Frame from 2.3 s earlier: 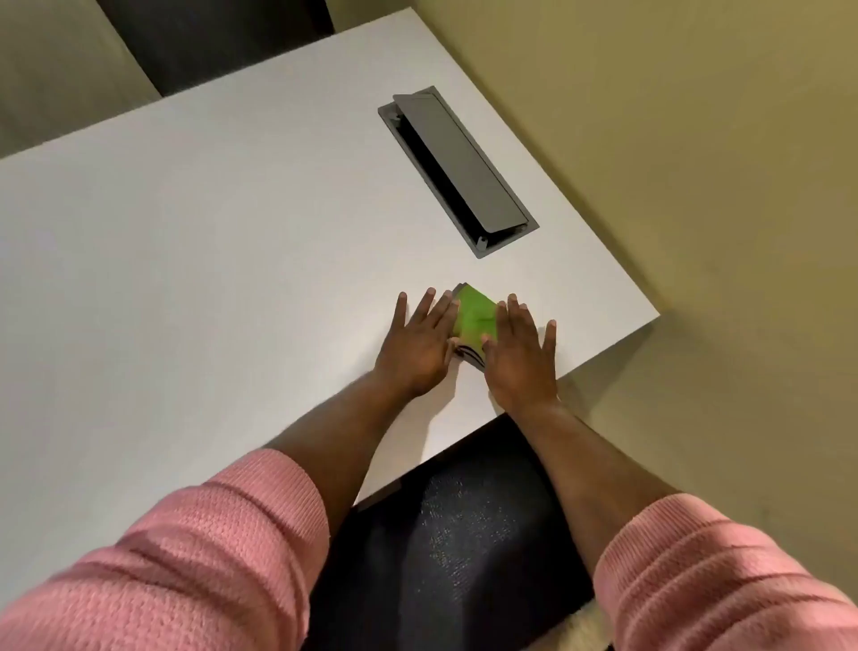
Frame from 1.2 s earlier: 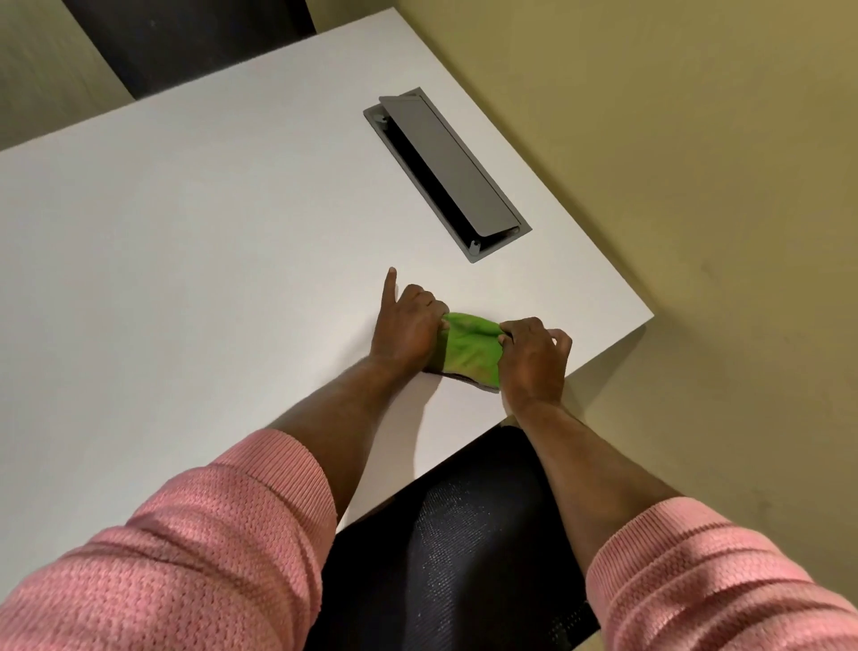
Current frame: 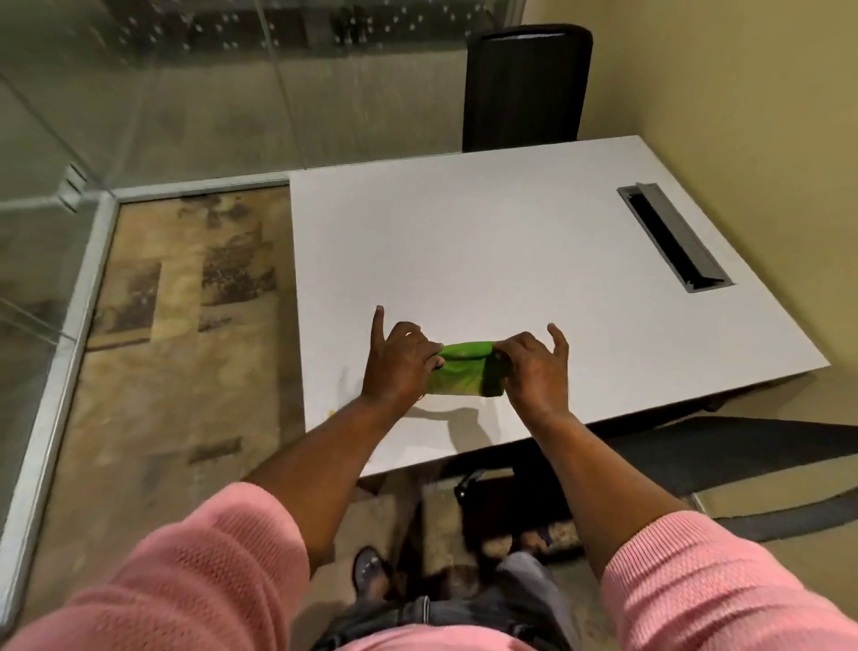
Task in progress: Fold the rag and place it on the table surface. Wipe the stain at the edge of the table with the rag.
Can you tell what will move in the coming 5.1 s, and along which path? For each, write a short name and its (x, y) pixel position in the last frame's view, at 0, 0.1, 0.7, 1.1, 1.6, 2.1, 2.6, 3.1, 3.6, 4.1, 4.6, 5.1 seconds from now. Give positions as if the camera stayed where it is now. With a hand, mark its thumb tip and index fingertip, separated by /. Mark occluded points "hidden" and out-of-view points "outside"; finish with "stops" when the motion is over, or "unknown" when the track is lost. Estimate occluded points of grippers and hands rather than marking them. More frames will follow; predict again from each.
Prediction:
green rag: (466, 369) (436, 384) (393, 437) (400, 426) (396, 433) (386, 442) (388, 448) (386, 446) (381, 448) (371, 451) (379, 454) (370, 445)
left hand: (434, 357)/(435, 352) (407, 371)/(408, 365) (371, 430)/(369, 423) (402, 426)/(390, 396) (413, 433)/(393, 408) (415, 422)/(378, 410) (413, 430)/(376, 417) (415, 421)/(366, 435) (413, 429)/(362, 436) (402, 436)/(355, 434) (410, 443)/(365, 434) (405, 438)/(362, 426)
right hand: (514, 383)/(497, 356) (487, 393)/(468, 368) (434, 432)/(418, 416) (414, 394)/(406, 382) (400, 391)/(386, 374) (396, 401)/(381, 374) (393, 402)/(379, 375) (385, 396)/(369, 374) (386, 396)/(369, 374) (384, 398)/(368, 375) stops

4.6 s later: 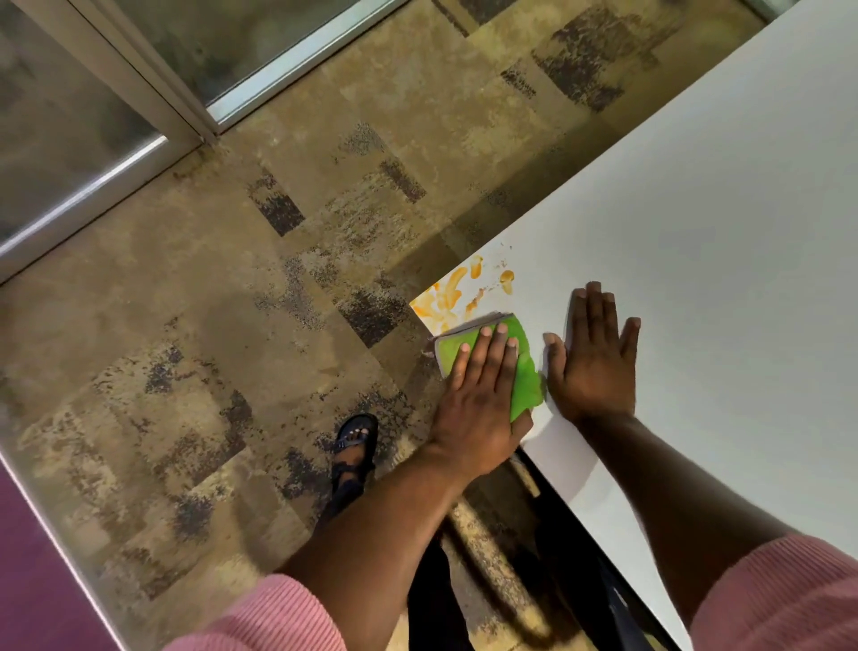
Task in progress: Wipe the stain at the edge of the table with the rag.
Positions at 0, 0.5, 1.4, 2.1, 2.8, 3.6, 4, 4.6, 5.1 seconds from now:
green rag: (489, 368) (496, 349) (487, 314) (480, 371) (466, 358) (464, 356) (473, 369) (469, 367) (467, 360)
left hand: (526, 404)/(506, 336) (529, 393)/(514, 325) (523, 359)/(502, 292) (524, 402)/(477, 351) (495, 373)/(444, 349) (479, 355)/(435, 336) (485, 377)/(445, 350) (477, 368)/(437, 340) (474, 367)/(437, 339)
right hand: (559, 333)/(589, 292) (561, 333)/(589, 292) (558, 337)/(586, 293) (536, 313)/(561, 274) stops

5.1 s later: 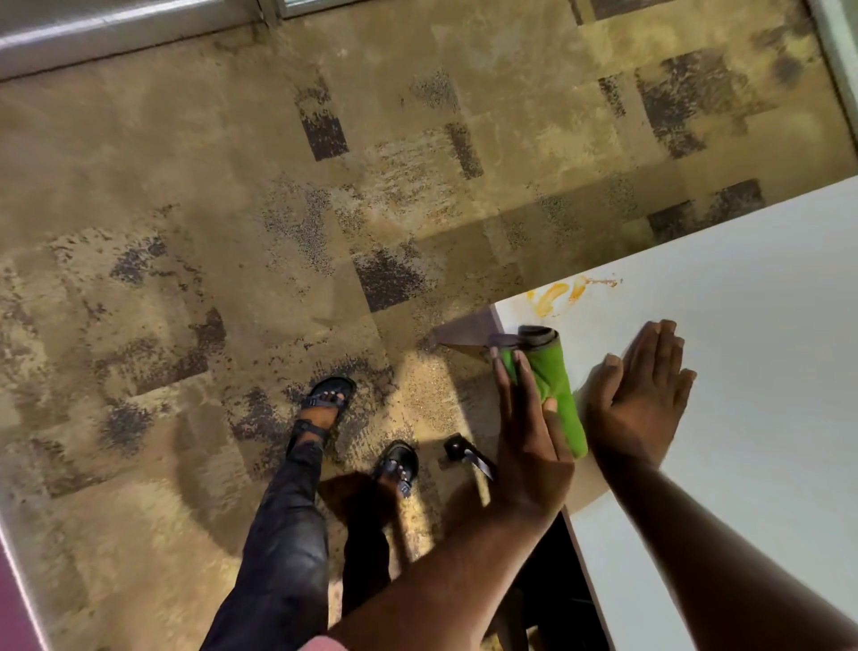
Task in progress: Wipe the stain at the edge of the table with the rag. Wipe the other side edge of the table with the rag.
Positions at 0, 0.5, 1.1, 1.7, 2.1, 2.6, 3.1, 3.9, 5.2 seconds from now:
green rag: (542, 389) (537, 310) (539, 325) (535, 314) (592, 289) (591, 289) (556, 301) (676, 355) (614, 352)
left hand: (545, 399)/(515, 354) (527, 314)/(522, 265) (533, 326)/(546, 290) (531, 313)/(545, 278) (587, 287)/(586, 258) (597, 280)/(594, 255) (556, 293)/(563, 262) (643, 314)/(677, 319) (710, 289)/(756, 268)
right hand: (622, 364)/(664, 329) (622, 363)/(662, 332) (617, 363)/(665, 326) (621, 360)/(667, 330) (622, 361)/(667, 330) (617, 362)/(665, 327) (609, 335)/(630, 317) (661, 404)/(679, 382) (569, 341)/(622, 329)

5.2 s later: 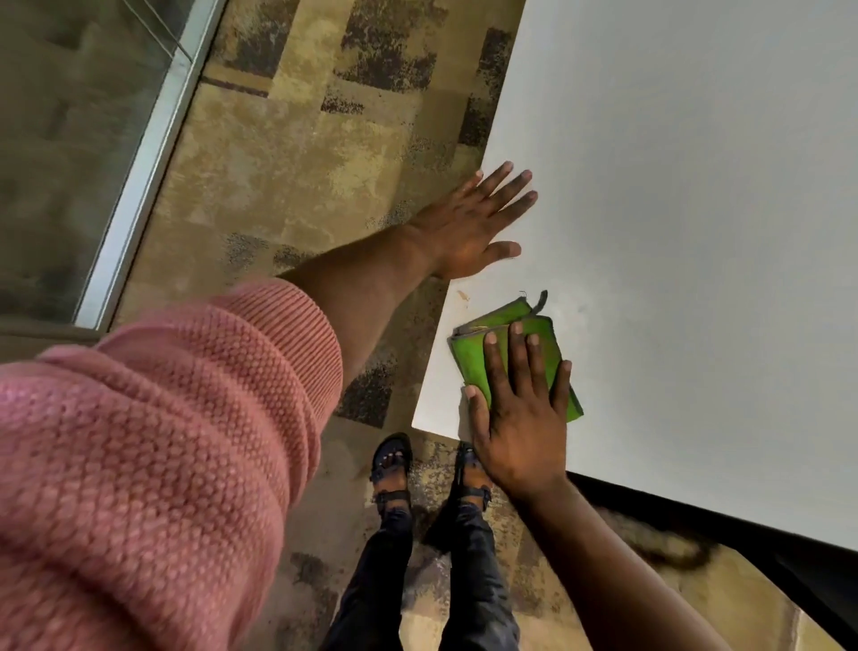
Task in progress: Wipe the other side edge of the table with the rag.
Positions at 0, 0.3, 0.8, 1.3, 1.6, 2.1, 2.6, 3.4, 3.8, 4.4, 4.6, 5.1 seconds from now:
green rag: (513, 360) (517, 348) (502, 305) (478, 302) (470, 347) (464, 361) (482, 283) (598, 354) (619, 376) (605, 335) (598, 327) (644, 353)
left hand: (517, 244)/(527, 189) (520, 243)/(534, 189) (516, 240)/(546, 192) (516, 241)/(544, 193) (517, 239)/(545, 190) (516, 223)/(545, 191) (516, 213)/(547, 192) (533, 291)/(561, 243) stops
right hand: (480, 389)/(500, 338) (484, 364)/(507, 318) (462, 307)/(496, 271) (428, 304)/(456, 271) (410, 374)/(429, 338) (412, 375)/(438, 331) (418, 301)/(446, 261) (556, 342)/(600, 318) (579, 358)/(621, 337) (565, 326)/(603, 293) (550, 324)/(591, 291) (605, 349)/(641, 318)

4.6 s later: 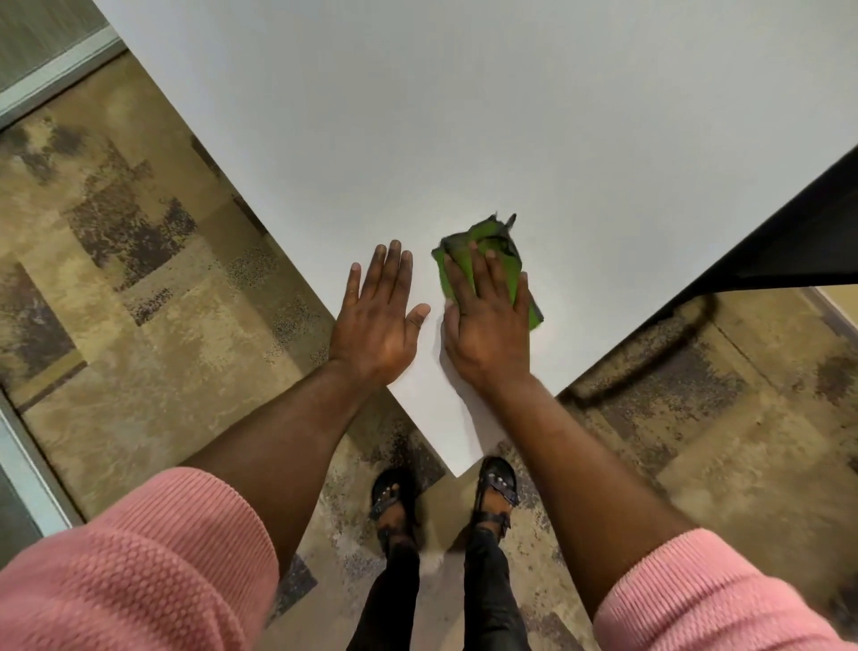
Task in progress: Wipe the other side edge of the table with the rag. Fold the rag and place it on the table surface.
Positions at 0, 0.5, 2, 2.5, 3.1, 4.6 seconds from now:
green rag: (485, 274) (529, 256) (482, 383) (485, 386) (485, 379) outside
left hand: (419, 302)/(399, 253) (417, 303)/(399, 253) (446, 363)/(433, 309) (483, 403)/(477, 345) (463, 366)/(461, 320) outside
right hand: (456, 307)/(454, 258) (505, 281)/(502, 237) (464, 405)/(474, 346) (517, 411)/(512, 349) (511, 374)/(509, 322) outside

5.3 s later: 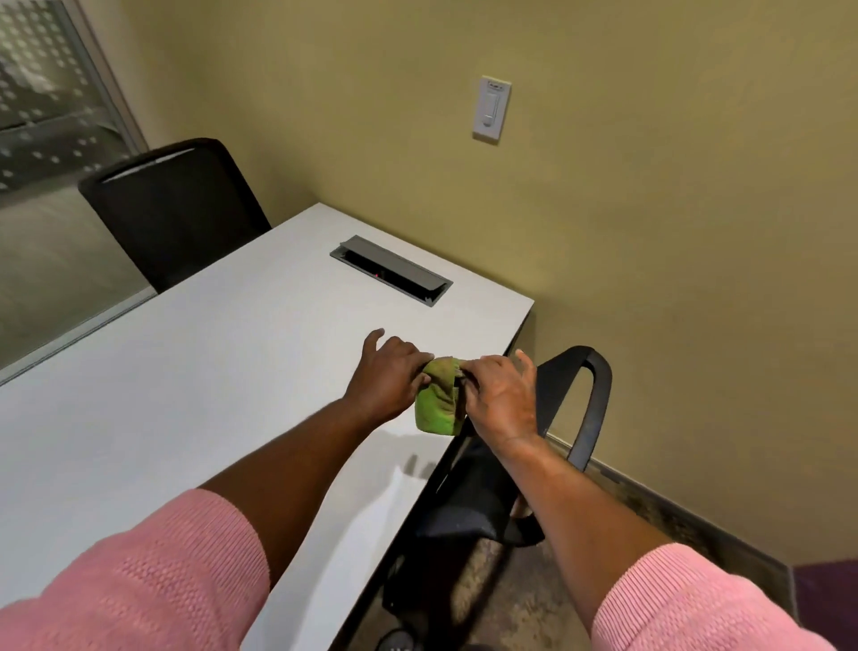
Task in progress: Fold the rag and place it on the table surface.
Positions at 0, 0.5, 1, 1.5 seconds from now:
green rag: (441, 396) (465, 349) (473, 338) (476, 342)
left hand: (427, 373)/(430, 357) (458, 326)/(459, 322) (466, 321)/(471, 311) (476, 343)/(464, 327)
right hand: (467, 379)/(465, 370) (490, 336)/(487, 335) (498, 328)/(493, 329) (477, 344)/(476, 323)

